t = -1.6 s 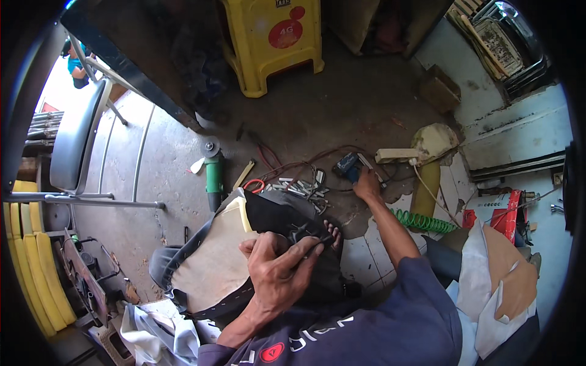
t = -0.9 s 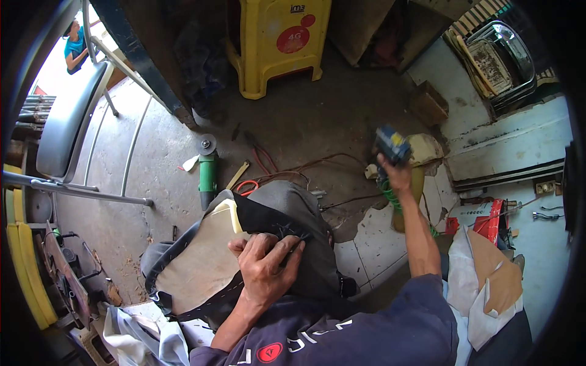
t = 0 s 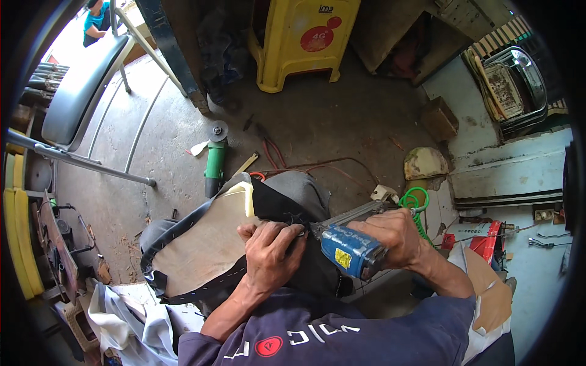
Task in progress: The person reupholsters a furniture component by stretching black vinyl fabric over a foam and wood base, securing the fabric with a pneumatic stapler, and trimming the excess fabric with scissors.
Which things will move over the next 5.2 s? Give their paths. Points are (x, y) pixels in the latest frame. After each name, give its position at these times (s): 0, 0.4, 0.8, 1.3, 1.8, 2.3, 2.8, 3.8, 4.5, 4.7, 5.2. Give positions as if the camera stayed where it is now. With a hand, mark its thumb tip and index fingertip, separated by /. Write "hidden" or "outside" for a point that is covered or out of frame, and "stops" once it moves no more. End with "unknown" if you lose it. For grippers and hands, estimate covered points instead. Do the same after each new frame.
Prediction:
wooden panel covered in black vinyl: (224, 242) (226, 239) (224, 240) (235, 253) (219, 266) (140, 244) (219, 274) (217, 283) (239, 280) (237, 283) (226, 298)
blue pneumatic stapler: (351, 247) (351, 247) (358, 238) (361, 184) (357, 207) (342, 276) hidden hidden hidden hidden hidden
left hand: (302, 236)/(300, 229) (302, 235)/(302, 228) (303, 234)/(303, 227) (330, 265)/(326, 250) (320, 264)/(298, 238) (62, 216)/(66, 190) (186, 258)/(177, 236) (183, 246)/(175, 249) (222, 268)/(204, 248) (215, 257)/(199, 248) (204, 250)/(193, 263)
right hand: (356, 252)/(354, 228) (355, 254)/(359, 231) (358, 249)/(363, 223) (360, 206)/(366, 192) (325, 166)/(332, 143) (215, 176)/(209, 130) (242, 263)/(230, 232) (202, 241)/(208, 238) (207, 235)/(216, 246) (205, 236)/(213, 240) (221, 267)/(219, 257)

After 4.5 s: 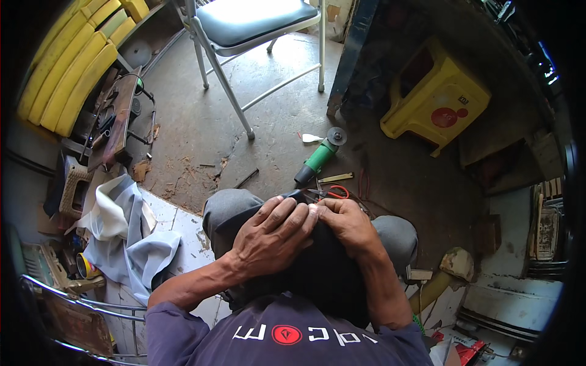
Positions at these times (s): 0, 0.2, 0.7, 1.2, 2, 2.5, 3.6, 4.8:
wooden panel covered in black vinyl: (313, 256) (309, 257) (296, 264) (318, 251) (382, 205) (382, 194) (387, 177) (392, 177)
blue pneumatic stapler: hidden hidden hidden hidden (391, 247) (414, 244) (412, 263) (388, 272)
left hand: (307, 238)/(313, 212) (309, 226)/(304, 210) (307, 215)/(290, 219) (281, 261)/(289, 229) (358, 251)/(375, 236) (359, 245)/(373, 231) (369, 246)/(371, 238) (374, 245)/(378, 236)
right hand: (313, 206)/(308, 219) (310, 205)/(309, 212) (311, 236)/(319, 227) (334, 230)/(344, 225) (393, 257)/(407, 249) (407, 256)/(408, 253) (397, 280)/(404, 269) (375, 289)/(393, 273)

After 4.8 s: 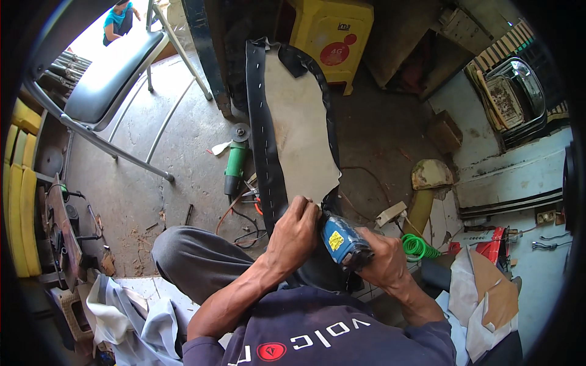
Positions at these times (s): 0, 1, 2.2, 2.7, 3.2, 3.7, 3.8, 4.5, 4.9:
wooden panel covered in black vinyl: (297, 146) (285, 147) (268, 189) (263, 197) stops
blue pneumatic stapler: (343, 241) (352, 241) (376, 223) (377, 232) (342, 241) (343, 247) (342, 246) (343, 256) (343, 262)
left hand: (318, 220)/(316, 210) (310, 218)/(306, 220) (309, 248)/(283, 242) (312, 234)/(306, 235) (310, 241)/(306, 237) (310, 243)/(305, 237) (311, 247)/(306, 240) (308, 253)/(304, 247) (303, 254)/(300, 248)
right hand: (346, 259)/(355, 234) (354, 264)/(358, 234) (366, 245)/(371, 240) (369, 248)/(371, 235) (352, 245)/(345, 223) (350, 252)/(346, 229) (350, 252)/(345, 230) (349, 259)/(347, 241) (349, 266)/(348, 248)

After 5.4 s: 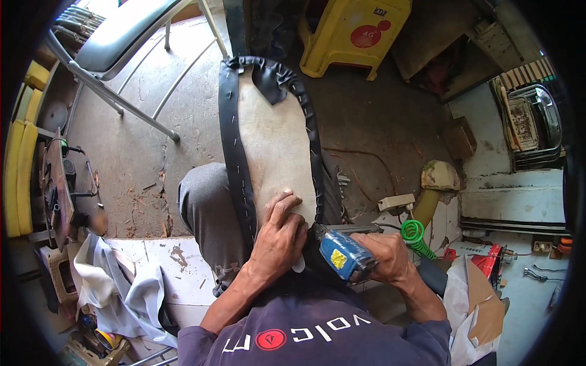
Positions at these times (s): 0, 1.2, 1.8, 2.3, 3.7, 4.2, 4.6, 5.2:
wooden panel covered in black vinyl: (273, 163) (88, 151) (74, 196) (131, 185) (198, 195) (197, 196) (208, 203) (211, 195)
blue pneumatic stapler: (346, 253) (387, 161) stops
orange-handled scissors: hidden (269, 165) (269, 165) (268, 173) (210, 182) (203, 180) (206, 182) (196, 176)
left hand: (304, 230)/(302, 223) (43, 226)/(51, 200) (56, 222)/(58, 203) (142, 217)/(139, 190) (190, 186)/(175, 162) (162, 171)/(168, 166) (183, 178)/(188, 171) (189, 168)/(195, 158)
right hand: (349, 261)/(354, 239) (286, 137)/(272, 115) (282, 184)/(279, 155) (282, 173)/(280, 155) (230, 177)/(232, 159) (236, 188)/(246, 167) (238, 187)/(252, 171) (234, 167)/(258, 152)

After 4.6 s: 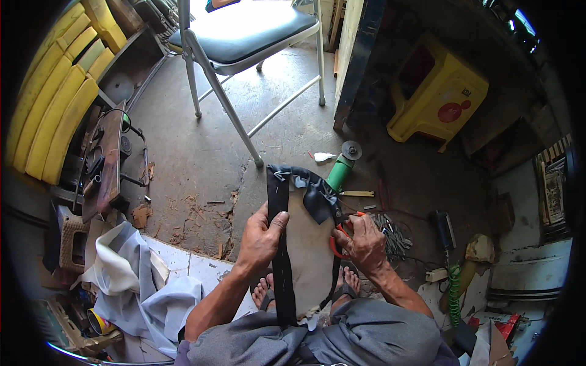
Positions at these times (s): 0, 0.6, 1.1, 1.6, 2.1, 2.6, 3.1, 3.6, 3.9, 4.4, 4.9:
wooden panel covered in black vinyl: (305, 242) (313, 236) (315, 237) (304, 235) (278, 249) (263, 259) (265, 264) (265, 283) (264, 293) (265, 292) (279, 234)
orange-handled scissors: (342, 227) (354, 221) (368, 228) (383, 224) (381, 227) (380, 231) (378, 235) (368, 247) (353, 258) (356, 258) (363, 253)
left hand: (286, 211)/(288, 205) (300, 203)/(304, 195) (314, 201)/(316, 190) (328, 192)/(326, 190) (314, 207)/(307, 198) (312, 235)/(307, 216) (310, 235)/(305, 219) (312, 264)/(311, 249) (294, 288)/(313, 266) (293, 283)/(306, 262) (287, 209)/(281, 192)
right hand: (334, 233)/(352, 222) (344, 214)/(368, 206) (357, 197)/(376, 202) (375, 188)/(386, 198) (373, 198)/(387, 205) (363, 217)/(381, 219) (375, 242)/(379, 223) (367, 240)/(375, 237) (362, 248)/(366, 245) (359, 244)/(365, 237) (364, 252)/(379, 244)

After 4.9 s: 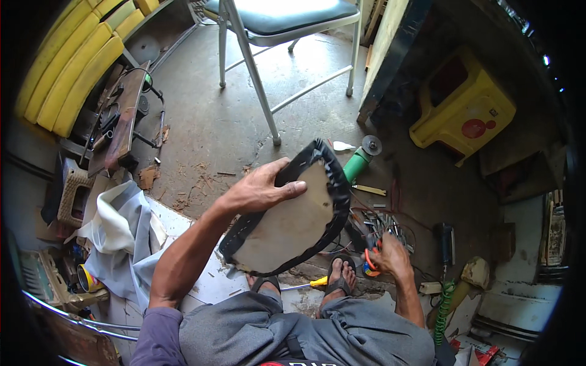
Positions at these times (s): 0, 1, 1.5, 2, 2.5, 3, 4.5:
wooden panel covered in black vinyl: (286, 215) (277, 238) (265, 243) (285, 234) (285, 230) (278, 261) (270, 262)
orange-handled scissors: (366, 249) (359, 240) (358, 246) (349, 242) (348, 239) (363, 235) (429, 233)
left hand: (300, 190)/(295, 173) (315, 210)/(297, 201) (316, 217)/(294, 207) (317, 196)/(298, 192) (321, 197)/(300, 193) (330, 228)/(311, 221) (318, 215)/(298, 217)
right hand: (366, 249)/(382, 243) (347, 244)/(351, 244) (346, 252)/(354, 250) (355, 239)/(339, 252) (361, 231)/(336, 256) (365, 230)/(354, 248) (395, 236)/(392, 231)

